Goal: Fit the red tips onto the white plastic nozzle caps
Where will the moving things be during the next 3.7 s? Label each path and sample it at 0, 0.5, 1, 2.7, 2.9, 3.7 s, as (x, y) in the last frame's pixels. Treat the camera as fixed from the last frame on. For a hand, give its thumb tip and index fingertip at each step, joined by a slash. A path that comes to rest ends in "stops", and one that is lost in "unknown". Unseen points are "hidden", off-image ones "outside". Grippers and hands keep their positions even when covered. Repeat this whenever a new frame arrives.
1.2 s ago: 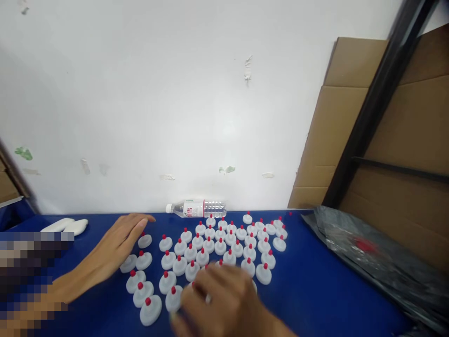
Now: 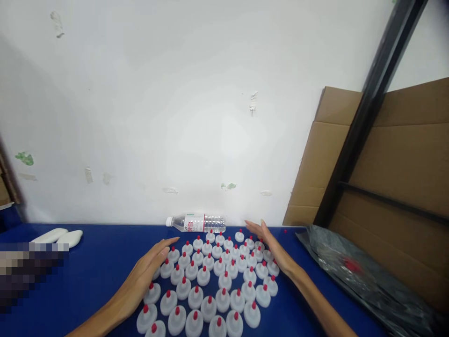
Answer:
cluster of white nozzle caps with red tips: (212, 285) (212, 283) (219, 281) (216, 275) stops
left hand: (165, 246)/(176, 238) (161, 245)/(173, 237) (155, 246)/(169, 235) unknown
right hand: (263, 222)/(245, 223) (274, 218)/(254, 226) (271, 223)/(256, 234) unknown

